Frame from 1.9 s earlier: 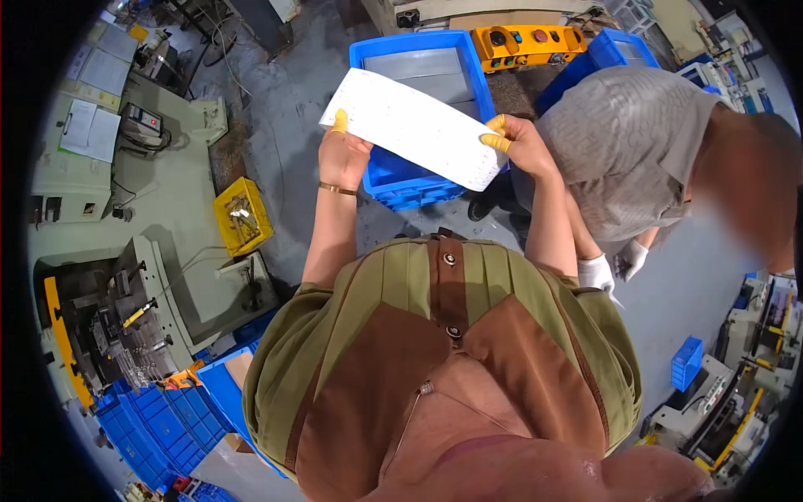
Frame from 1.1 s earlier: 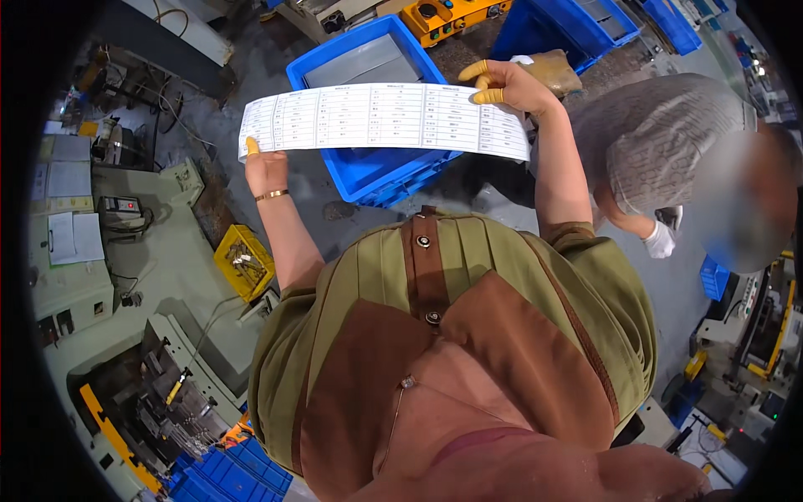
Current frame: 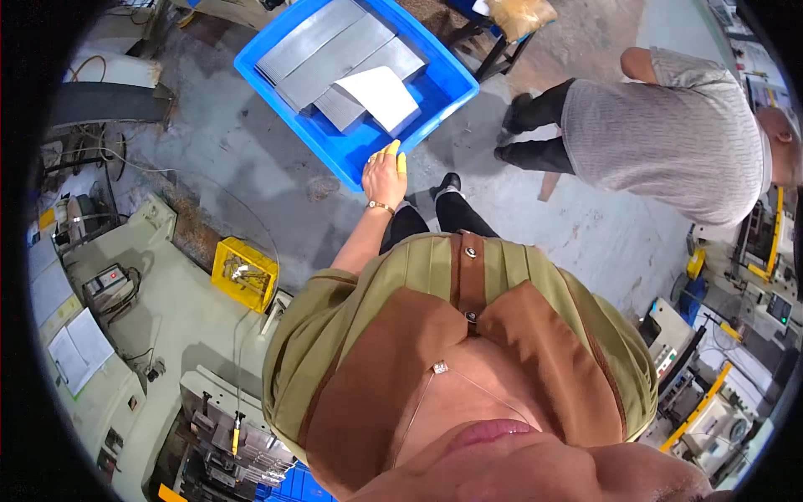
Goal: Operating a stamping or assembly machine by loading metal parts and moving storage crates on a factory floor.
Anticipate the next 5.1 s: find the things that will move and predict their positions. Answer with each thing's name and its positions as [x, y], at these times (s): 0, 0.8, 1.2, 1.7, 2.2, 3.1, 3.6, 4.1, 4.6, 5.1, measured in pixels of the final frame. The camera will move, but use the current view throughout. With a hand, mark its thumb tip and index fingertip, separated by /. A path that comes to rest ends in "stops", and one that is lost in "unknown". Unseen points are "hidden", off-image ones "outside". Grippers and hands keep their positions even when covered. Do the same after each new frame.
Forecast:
red stool with taped cardboard seat: hidden hidden hidden [425, 429] [425, 429] [425, 429] [425, 429] [421, 439] [417, 439] [380, 461]
left hand: [401, 158]/[396, 143] [423, 256]/[415, 241] [484, 229]/[479, 216] [558, 225]/[555, 220] [616, 269]/[612, 268] [574, 372]/[571, 369] [535, 421]/[534, 418] [481, 445]/[479, 442] [444, 465]/[443, 462] [400, 475]/[399, 472]
right hand: [521, 265]/[521, 261] [526, 295]/[525, 291] [549, 301]/[546, 299] [545, 332]/[541, 331] [553, 357]/[550, 355] [530, 402]/[528, 399] [490, 400]/[489, 396] [456, 447]/[454, 445] [442, 435]/[442, 431] [435, 432]/[437, 428]

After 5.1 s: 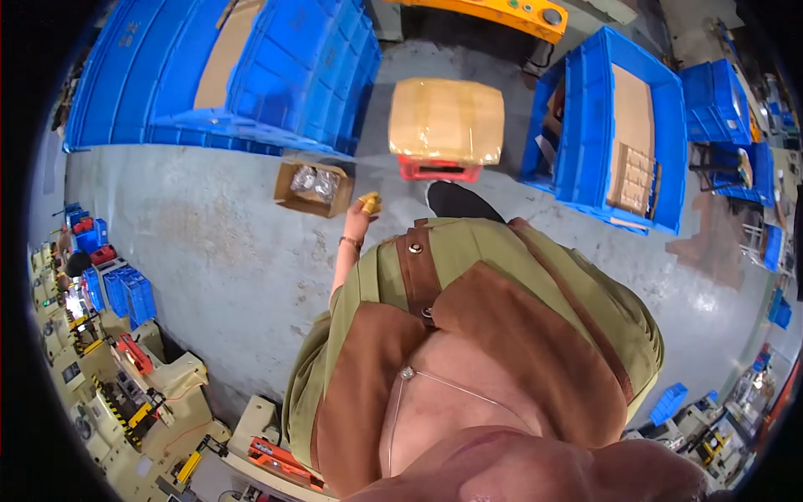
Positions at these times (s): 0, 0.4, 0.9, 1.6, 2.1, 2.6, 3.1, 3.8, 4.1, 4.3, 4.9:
red stool with taped cardboard seat: [445, 125] [445, 117] [456, 100] [456, 88] [457, 74] hidden hidden hidden hidden hidden hidden
left hand: [364, 199]/[370, 193] [269, 109]/[270, 100] outside outside outside outside outside outside outside outside outside
right hand: [504, 230]/[506, 231] [493, 107]/[491, 107] [488, 160]/[487, 164] [475, 68]/[478, 73] [480, 40]/[484, 44] [461, 59]/[462, 61] [460, 64]/[461, 65] [444, 49]/[447, 50] [446, 49]/[449, 51] [454, 36]/[451, 37] outside

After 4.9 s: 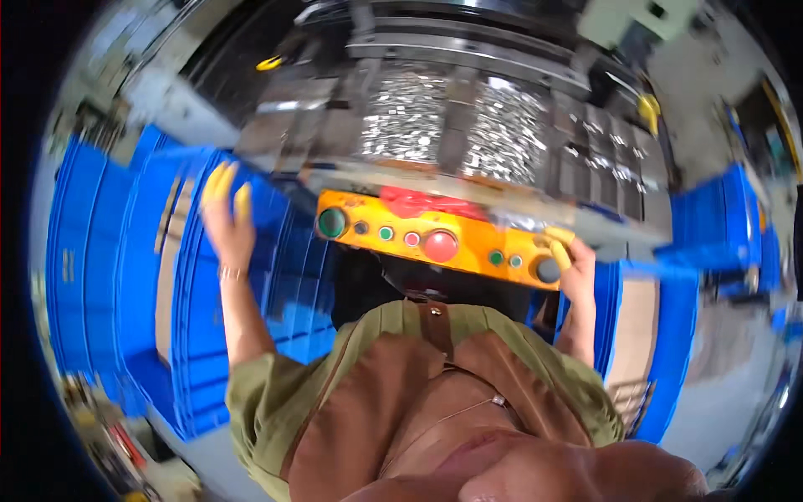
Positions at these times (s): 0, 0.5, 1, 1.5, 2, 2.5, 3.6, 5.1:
small metal rivet: hidden hidden hidden [503, 88] outside outside hidden hidden
small metal rivet: hidden hidden hidden [416, 104] [414, 105] [421, 108] outside hidden
left hand: [246, 195]/[233, 175] [377, 130]/[384, 107] [418, 131]/[422, 123] [411, 116]/[422, 104] [411, 111]/[420, 96] [415, 110]/[421, 97] outside [287, 110]/[276, 115]
right hand: [547, 251]/[543, 234] [555, 157]/[551, 139] [492, 130]/[490, 120] [510, 99]/[505, 90] outside outside [647, 223]/[647, 207] [607, 215]/[603, 200]

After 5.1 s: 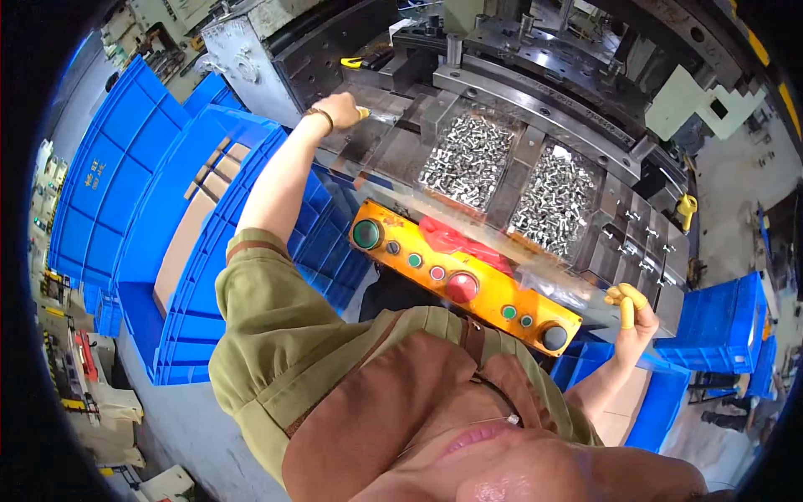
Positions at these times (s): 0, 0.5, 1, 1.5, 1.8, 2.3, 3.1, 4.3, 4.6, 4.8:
long metal bracket: [345, 129] [338, 132] [551, 159] [573, 40] [566, 42] [570, 55] stops
left hand: [357, 113]/[345, 114] [355, 112]/[346, 110] [529, 157]/[524, 146] [516, 22]/[522, 7] [517, 21]/[523, 17] [523, 35]/[516, 38] [482, 47]/[478, 21] [356, 230]/[353, 218] [361, 230]/[350, 219] [356, 222]/[343, 209]
right hand: [623, 300]/[623, 286] [626, 315]/[629, 298] [580, 184]/[593, 140] [620, 78]/[626, 58] [611, 72]/[611, 56] [610, 81]/[611, 77] [619, 109]/[622, 97] [552, 331]/[568, 327] [552, 334]/[570, 330] [570, 338]/[585, 325]

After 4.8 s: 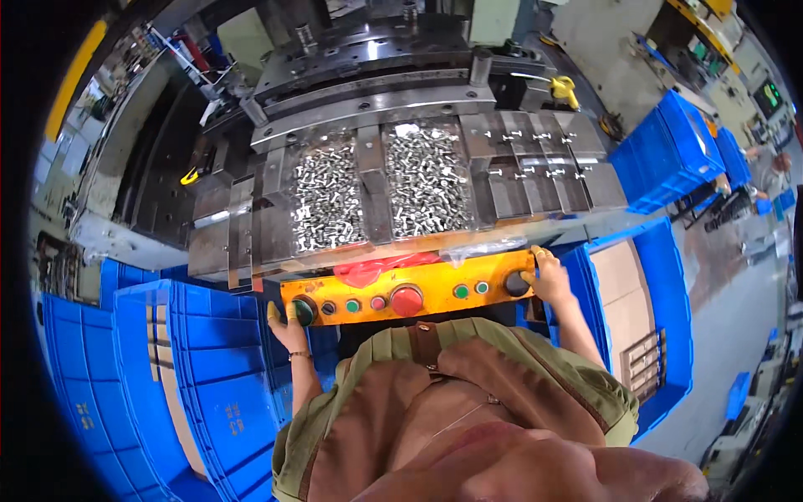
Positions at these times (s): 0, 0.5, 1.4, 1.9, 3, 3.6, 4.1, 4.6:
long metal bracket: [361, 33] [361, 33] [398, 104] [473, 174] [585, 188] [586, 171] [595, 185] [605, 186]
left hand: [288, 305]/[271, 302] [268, 83]/[268, 76] [304, 102]/[282, 74] [409, 219]/[394, 229] [472, 241]/[482, 197] [393, 202]/[397, 173] [398, 204]/[403, 179] [395, 206]/[400, 183]
right hand: [533, 272]/[538, 252] [434, 30]/[443, 28] [514, 61]/[514, 40] [561, 148]/[539, 117] [591, 182]/[596, 162] [592, 161]/[596, 153] [568, 218]/[583, 190] [585, 226]/[592, 213]

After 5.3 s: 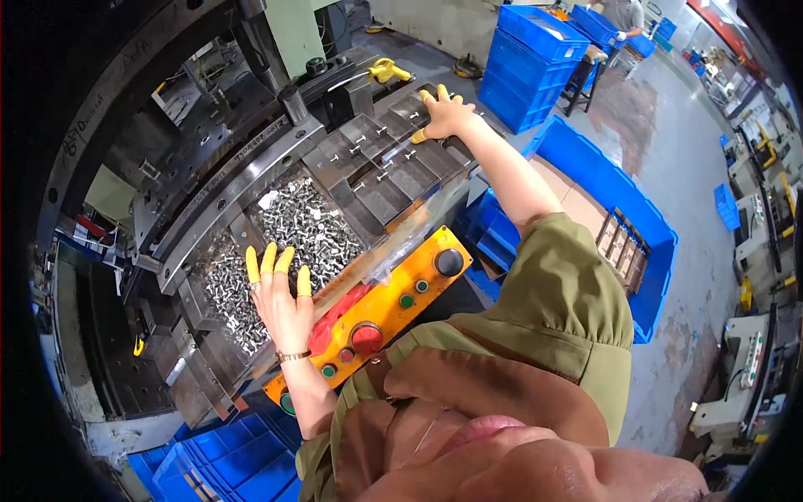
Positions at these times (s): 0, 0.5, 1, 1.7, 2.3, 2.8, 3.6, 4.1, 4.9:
long metal bracket: [445, 129] [451, 137] [591, 168] [599, 226] [592, 217] stops
bunch of riveted metal brackets: [424, 138] [431, 141] [579, 160] [586, 215] [582, 210] stops
bunch of riveted metal brackets: [374, 169] [374, 169] [374, 169] [374, 169] [374, 169] [374, 169] [368, 167] [386, 163] [481, 152]
right hand: [419, 135]/[427, 97] [430, 131]/[438, 108] [568, 147]/[587, 143] [580, 208]/[596, 211] [583, 172]/[597, 168] [370, 177]/[378, 120] [370, 196]/[373, 179] [374, 155]/[388, 110] [468, 142]/[483, 117]

